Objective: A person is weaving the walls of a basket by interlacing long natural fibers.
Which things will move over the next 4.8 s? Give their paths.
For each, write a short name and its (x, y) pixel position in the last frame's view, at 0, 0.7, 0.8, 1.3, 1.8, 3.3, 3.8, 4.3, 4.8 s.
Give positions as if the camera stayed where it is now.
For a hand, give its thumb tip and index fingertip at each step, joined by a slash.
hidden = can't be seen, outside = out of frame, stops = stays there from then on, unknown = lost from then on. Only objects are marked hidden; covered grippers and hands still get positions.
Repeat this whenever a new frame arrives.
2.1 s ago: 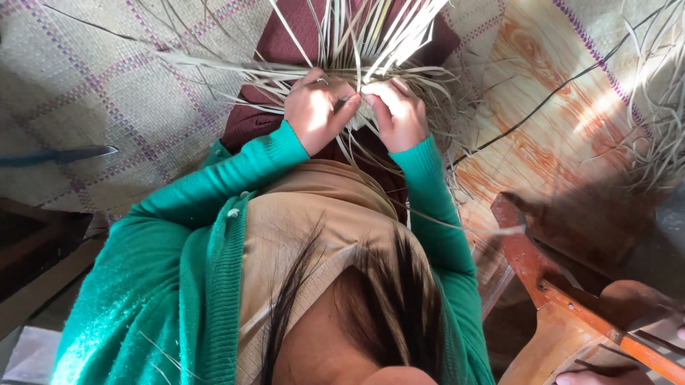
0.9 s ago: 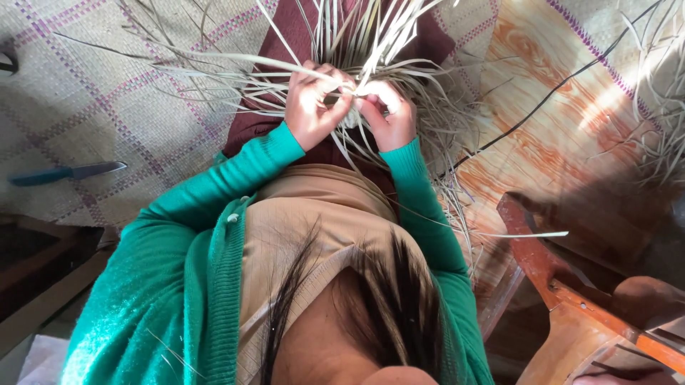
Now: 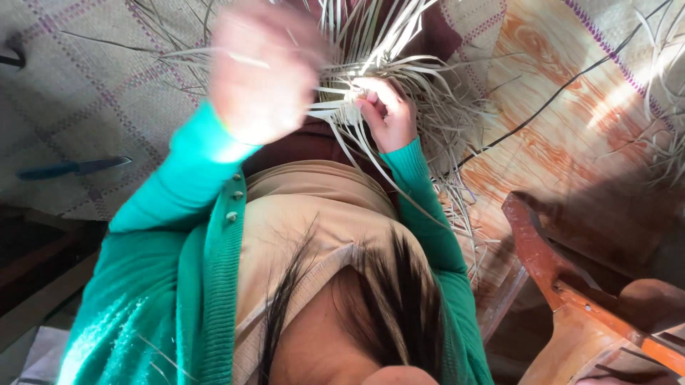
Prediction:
partly woven basket with long pale fibers: (349, 96) (348, 98) (349, 98) (352, 95) (348, 99) (350, 101) (361, 105) (363, 101) (368, 95)
right hand: (359, 105)/(361, 87) (353, 112)/(356, 92) (353, 113)/(355, 92) (355, 108)/(356, 95) (354, 111)/(356, 97) (349, 108)/(352, 104) (365, 87)/(363, 91) (491, 39)/(465, 25) (485, 99)/(511, 92)

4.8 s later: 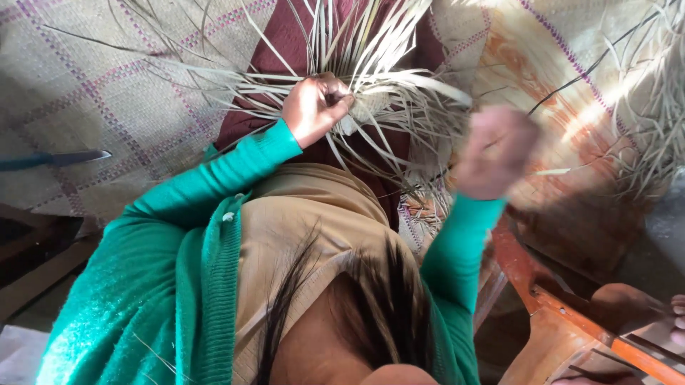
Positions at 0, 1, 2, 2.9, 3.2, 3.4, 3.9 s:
partly woven basket with long pale fibers: (362, 103) (357, 117) (354, 110) (347, 98) (345, 95) (349, 96) (359, 102)
right hand: (471, 111)/(495, 105) (361, 114)/(361, 111) (361, 108)/(358, 96) (334, 106)/(328, 100) (332, 112)/(327, 104) (332, 121)/(335, 113) (396, 165)/(394, 161)

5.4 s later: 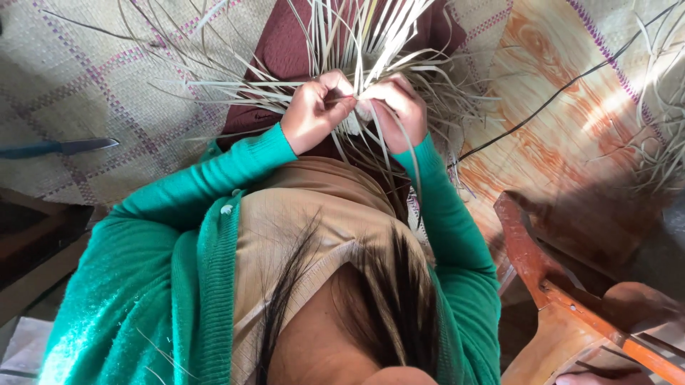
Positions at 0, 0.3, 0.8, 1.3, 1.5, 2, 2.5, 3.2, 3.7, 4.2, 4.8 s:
partly woven basket with long pale fibers: (356, 101) (354, 102) (353, 100) (356, 102) (357, 102) (358, 105) (354, 101) (360, 105) (360, 95) (366, 101) (383, 106)
left hand: (350, 104)/(348, 103) (344, 103)/(349, 96) (346, 101)/(344, 103) (351, 101)/(345, 107) (353, 101)/(344, 109) (355, 111)/(358, 95) (342, 95)/(346, 97) (351, 102)/(349, 102) (362, 82)/(349, 98) (366, 91)/(355, 103) (389, 96)/(378, 93)
right hand: (366, 103)/(364, 96) (355, 103)/(359, 92) (357, 118)/(355, 108) (363, 89)/(366, 79) (364, 87)/(365, 81) (355, 87)/(354, 81) (351, 121)/(353, 114) (363, 95)/(370, 87) (350, 132)/(347, 112) (464, 179)/(459, 169) (392, 116)/(394, 95)

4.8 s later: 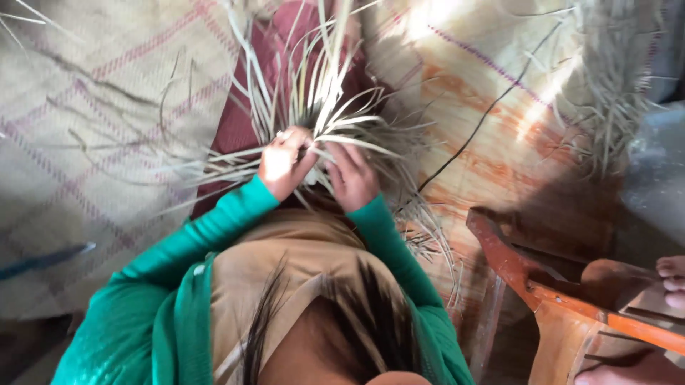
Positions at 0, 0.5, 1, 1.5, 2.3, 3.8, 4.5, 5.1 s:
partly woven basket with long pale fibers: (318, 155) (317, 161) (299, 162) (289, 160) (293, 155) (276, 148) stops
left hand: (321, 147)/(311, 146) (313, 155)/(311, 143) (292, 101)/(293, 107) unknown
right hand: (327, 162)/(325, 145) (312, 167)/(324, 157) (306, 180)/(298, 155) (300, 181)/(283, 155) (299, 179)/(289, 152) (288, 192)/(281, 164) (294, 190)/(288, 155) (312, 160)/(305, 139)

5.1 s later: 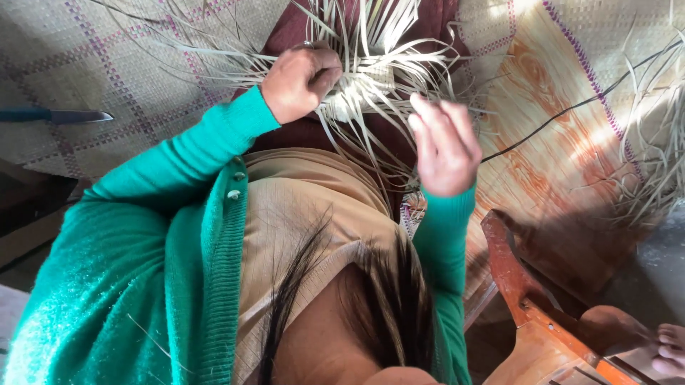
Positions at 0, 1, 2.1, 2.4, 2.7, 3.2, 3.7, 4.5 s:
partly woven basket with long pale fibers: (360, 88) (356, 96) (364, 95) (362, 95) (364, 100) (371, 96) stops
left hand: (330, 77)/(333, 83) (335, 87)/(339, 85) (354, 106)/(354, 105) (346, 95)/(352, 99) (349, 105)/(355, 105) (359, 102)/(360, 103) (356, 93)/(357, 96) (365, 91)/(355, 101)
right hand: (394, 122)/(401, 96) (359, 103)/(353, 97) (366, 93)/(362, 84) (355, 111)/(359, 102) (360, 109)/(361, 105) (376, 97)/(379, 88) (368, 105)/(373, 100) (395, 95)/(400, 87)

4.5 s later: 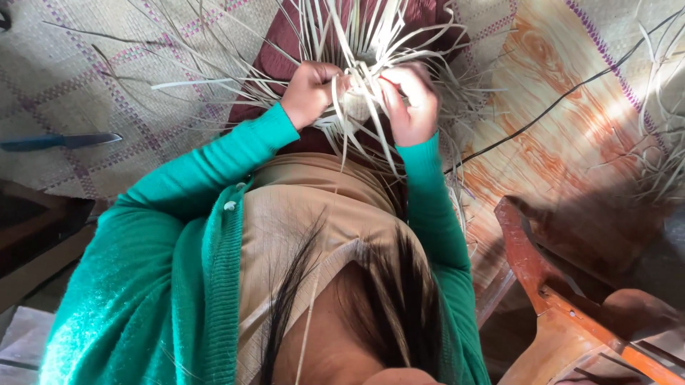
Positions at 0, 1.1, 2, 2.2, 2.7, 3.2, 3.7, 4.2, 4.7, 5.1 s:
partly woven basket with long pale fibers: (362, 90) (363, 100) (368, 99) (365, 99) (366, 100) (365, 100) (367, 100) (349, 106) (357, 102) (355, 101)
left hand: (351, 85)/(343, 96) (358, 96)/(353, 99) (362, 95)/(351, 103) (363, 95)/(350, 109) (361, 97)/(366, 90) (363, 85)/(364, 80) (349, 77)/(347, 59) (351, 92)/(349, 90) (357, 92)/(357, 94) (350, 93)/(352, 94)
right hand: (380, 85)/(384, 76) (533, 71)/(568, 70) (435, 65)/(440, 50) (378, 99)/(373, 93) (372, 106)/(378, 95) (440, 74)/(436, 73) (391, 53)/(385, 44) (346, 106)/(350, 103) (343, 115)/(335, 107) (343, 118)/(347, 121)

